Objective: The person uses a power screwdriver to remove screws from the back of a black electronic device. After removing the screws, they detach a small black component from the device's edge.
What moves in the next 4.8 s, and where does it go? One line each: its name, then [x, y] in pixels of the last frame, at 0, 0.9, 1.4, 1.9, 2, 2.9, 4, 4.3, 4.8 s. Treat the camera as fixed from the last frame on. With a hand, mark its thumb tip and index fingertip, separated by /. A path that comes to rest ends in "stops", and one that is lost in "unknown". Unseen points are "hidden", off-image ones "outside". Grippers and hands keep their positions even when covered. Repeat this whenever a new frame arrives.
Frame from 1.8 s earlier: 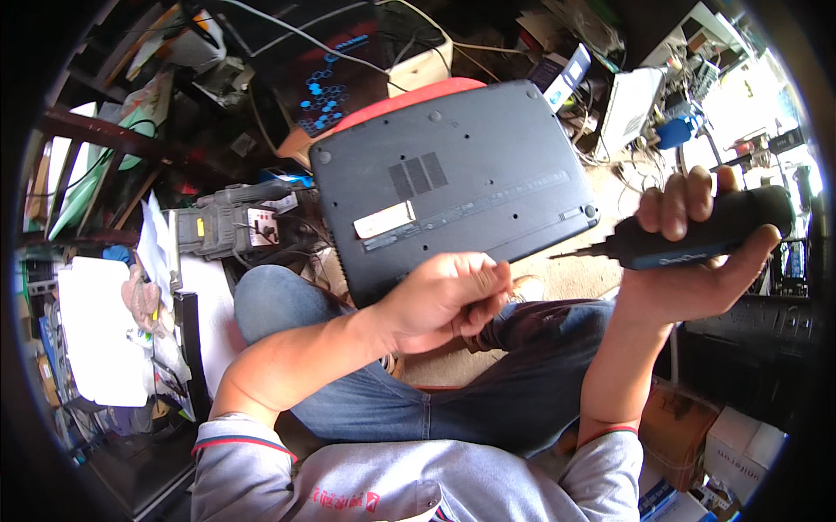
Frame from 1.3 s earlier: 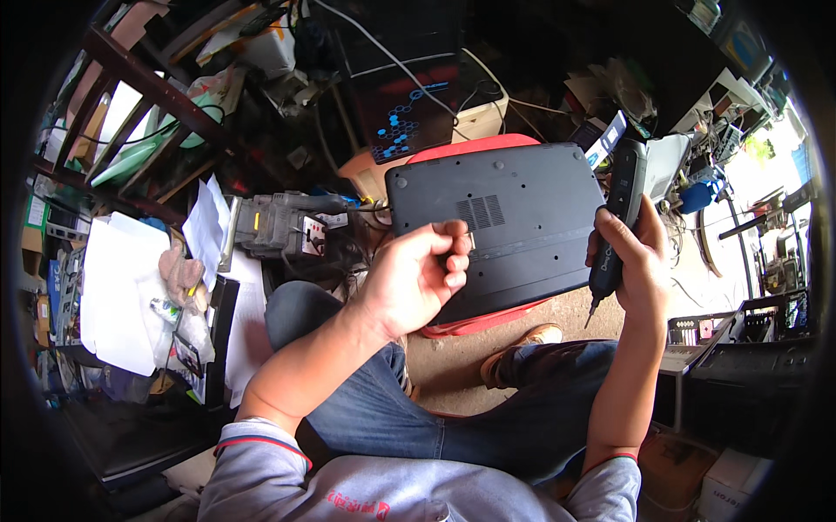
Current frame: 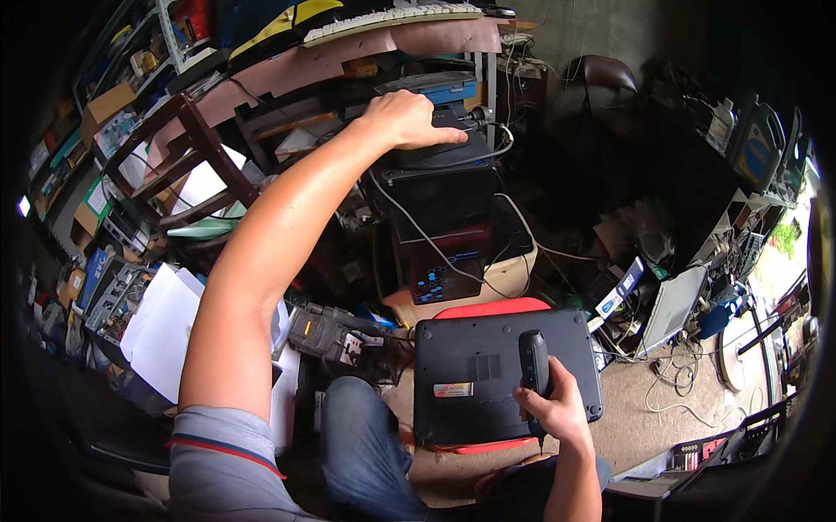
black electric screwdriver: [534, 375] [532, 370] [535, 374] [525, 375] [534, 369] [664, 391] [650, 386] [616, 356] [441, 99]
left hand: [463, 141]/[410, 128] [491, 116]/[463, 122] [484, 132]/[467, 130] [491, 123]/[476, 124] [515, 139]/[495, 141] [482, 217]/[481, 216] [568, 195]/[574, 182] [591, 392]/[609, 338] [419, 126]/[415, 98]
right hand: [517, 393]/[528, 377] [520, 386]/[529, 371] [519, 392]/[528, 373] [513, 391]/[523, 370] [521, 387]/[533, 366] [655, 357]/[651, 353] [663, 362]/[659, 351] [640, 353]/[634, 335] [552, 347]/[555, 330]

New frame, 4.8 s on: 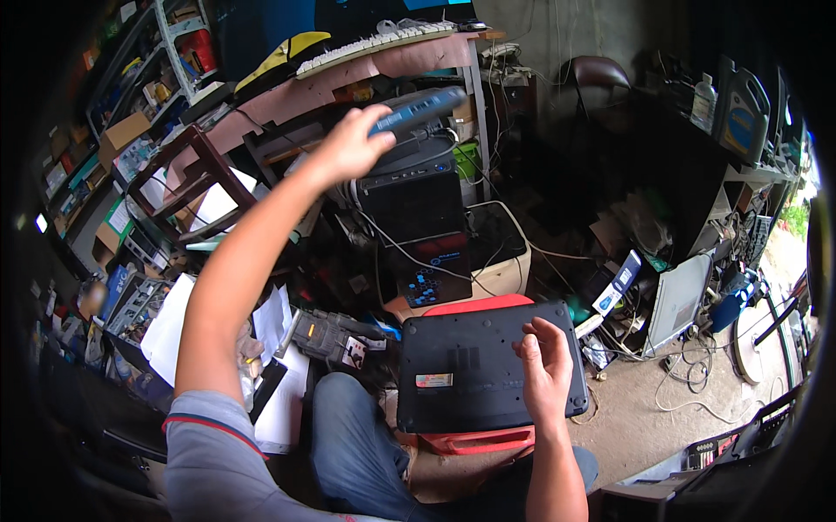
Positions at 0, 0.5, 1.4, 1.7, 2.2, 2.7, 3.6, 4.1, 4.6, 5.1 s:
left hand: [391, 140]/[387, 115] [388, 134]/[389, 125] [380, 102]/[377, 87] [426, 312]/[423, 299] [403, 314]/[409, 310] [417, 321]/[408, 303] [415, 431]/[430, 417] [417, 430]/[434, 416] [413, 429]/[433, 415] [412, 423]/[433, 414]
right hand: [529, 338]/[533, 322] [515, 350]/[520, 340] [613, 345]/[616, 343] [618, 363]/[623, 361] [596, 370]/[597, 369] [579, 377]/[590, 393] [551, 401]/[542, 425] [514, 405]/[508, 433] [516, 410]/[510, 430] [576, 397]/[611, 383]

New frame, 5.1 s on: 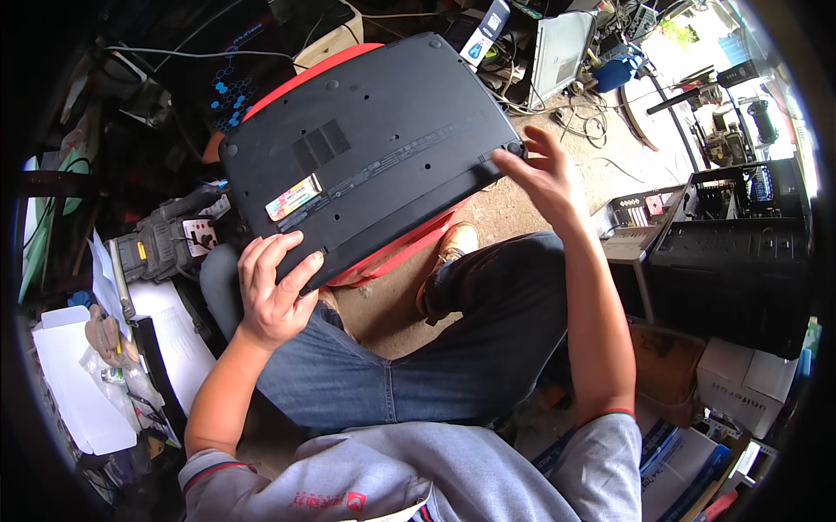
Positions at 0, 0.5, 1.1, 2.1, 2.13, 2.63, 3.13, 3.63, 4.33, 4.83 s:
small black plastic corner cover: hidden hidden hidden hidden hidden hidden [314, 245] [301, 191] [300, 178] [300, 178]
left hand: [303, 283]/[317, 256] [326, 282]/[314, 253] [327, 264]/[322, 271] [328, 269]/[318, 264] [328, 269]/[316, 261] [360, 260]/[341, 209] [317, 270]/[297, 215] [299, 202]/[297, 178] [383, 246]/[396, 207] [394, 237]/[408, 203]
right hand: [495, 154]/[525, 132] [480, 145]/[502, 134] [488, 150]/[496, 131] [477, 161]/[485, 161] [478, 161]/[486, 162] [480, 162]/[481, 169] [488, 161]/[487, 171] [503, 159]/[500, 166] [471, 154]/[467, 179] [505, 148]/[497, 154]

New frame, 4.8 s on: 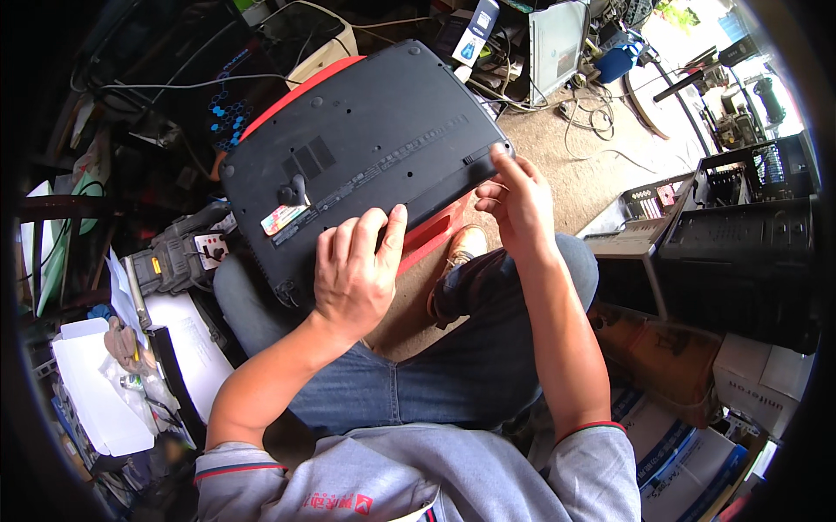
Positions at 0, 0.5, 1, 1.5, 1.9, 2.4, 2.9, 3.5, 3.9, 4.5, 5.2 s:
long black laptop battery: [411, 221] [422, 212] [375, 242] [378, 243] [381, 245] [422, 212] [416, 212] [420, 203] [425, 208] [486, 262] hidden
left hand: [389, 243]/[400, 209] [401, 242]/[408, 202] [435, 231]/[429, 194] [441, 226]/[430, 192] [445, 218]/[427, 206] [412, 231]/[422, 197] [406, 233]/[413, 199] [409, 233]/[412, 202] [408, 234]/[413, 204] [444, 288]/[443, 253] [542, 435]/[580, 407]
right hand: [497, 147]/[493, 154] [473, 147]/[480, 143] [484, 150]/[494, 138] [493, 147]/[497, 146] [474, 160]/[478, 168] [465, 174]/[471, 177] [469, 149]/[486, 135] [450, 156]/[476, 141] [450, 157]/[473, 141] [504, 235]/[493, 236] unknown

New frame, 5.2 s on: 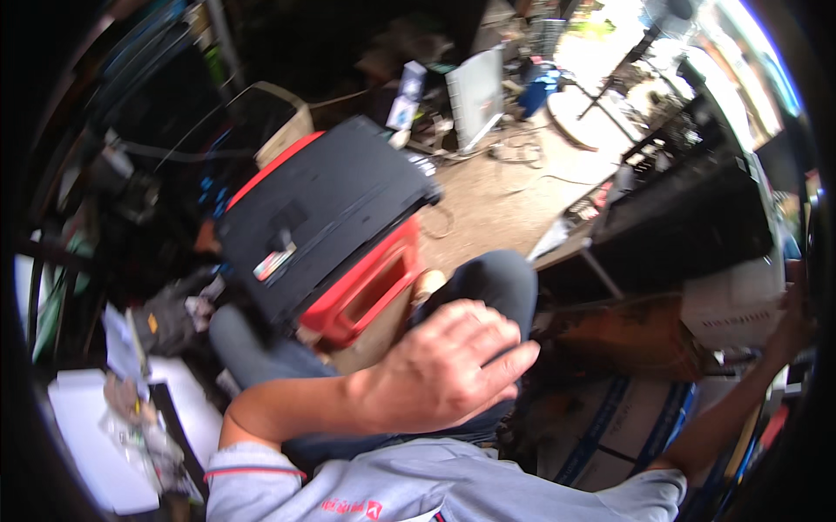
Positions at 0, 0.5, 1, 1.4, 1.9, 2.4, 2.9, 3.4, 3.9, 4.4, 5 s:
black laptop: [324, 219] [324, 219] [324, 219] [324, 219] [309, 224] [306, 228] [319, 221] [314, 223] [306, 206] stops
left hand: [506, 393]/[525, 353] [257, 289]/[248, 252] [270, 260]/[274, 240] [271, 244]/[272, 227] [278, 245]/[277, 230] [276, 244]/[274, 230] [273, 246]/[274, 231] [278, 245]/[276, 226] [404, 214]/[411, 174] [405, 215]/[410, 184] [404, 218]/[408, 189]

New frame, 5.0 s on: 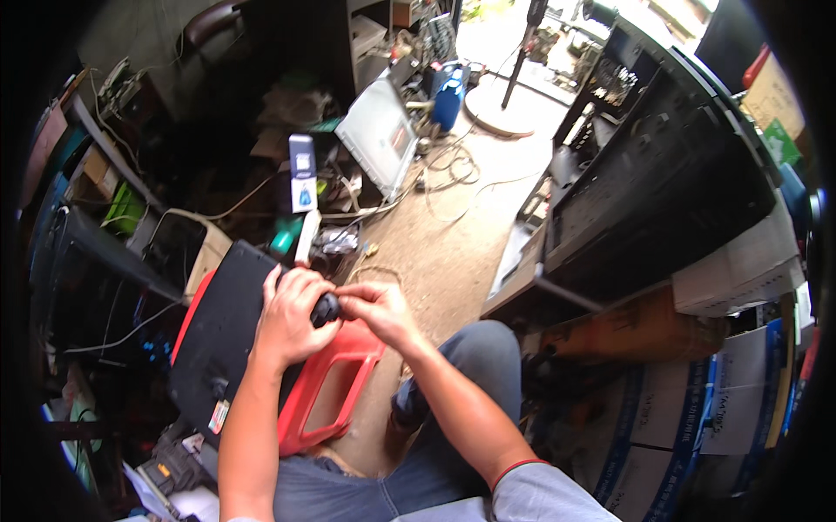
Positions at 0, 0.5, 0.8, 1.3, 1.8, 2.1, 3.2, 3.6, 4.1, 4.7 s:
black laptop: [235, 339] [234, 341] [233, 341] [233, 341] [232, 343] [231, 342] [241, 336] [236, 336] [241, 345] [257, 350]
left hand: [336, 324]/[329, 292] [341, 323]/[333, 293] [342, 323]/[334, 293] [343, 323]/[334, 293] [343, 322]/[334, 293] [343, 322]/[333, 293] [342, 319]/[335, 288] [335, 320]/[331, 281] [320, 307]/[322, 282] [297, 279]/[282, 254]

